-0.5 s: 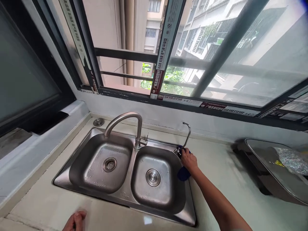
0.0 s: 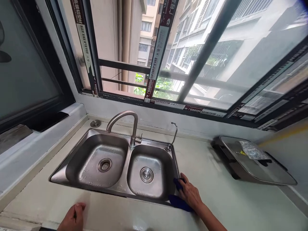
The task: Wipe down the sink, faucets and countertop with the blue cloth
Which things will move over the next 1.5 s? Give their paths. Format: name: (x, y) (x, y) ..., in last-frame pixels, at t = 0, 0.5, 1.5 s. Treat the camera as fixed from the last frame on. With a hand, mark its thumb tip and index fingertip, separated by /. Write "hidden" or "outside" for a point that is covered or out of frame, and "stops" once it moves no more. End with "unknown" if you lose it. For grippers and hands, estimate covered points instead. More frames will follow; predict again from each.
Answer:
blue cloth: (179, 197) (220, 213) (189, 222)
right hand: (182, 189)/(177, 182) (223, 212)/(228, 204) outside/(191, 216)

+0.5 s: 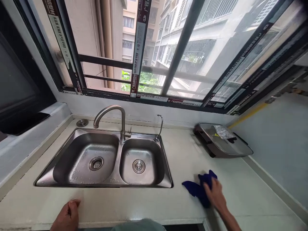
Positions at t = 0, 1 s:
blue cloth: (201, 187) (176, 199)
right hand: (202, 185)/(206, 179) (181, 206)/(178, 193)

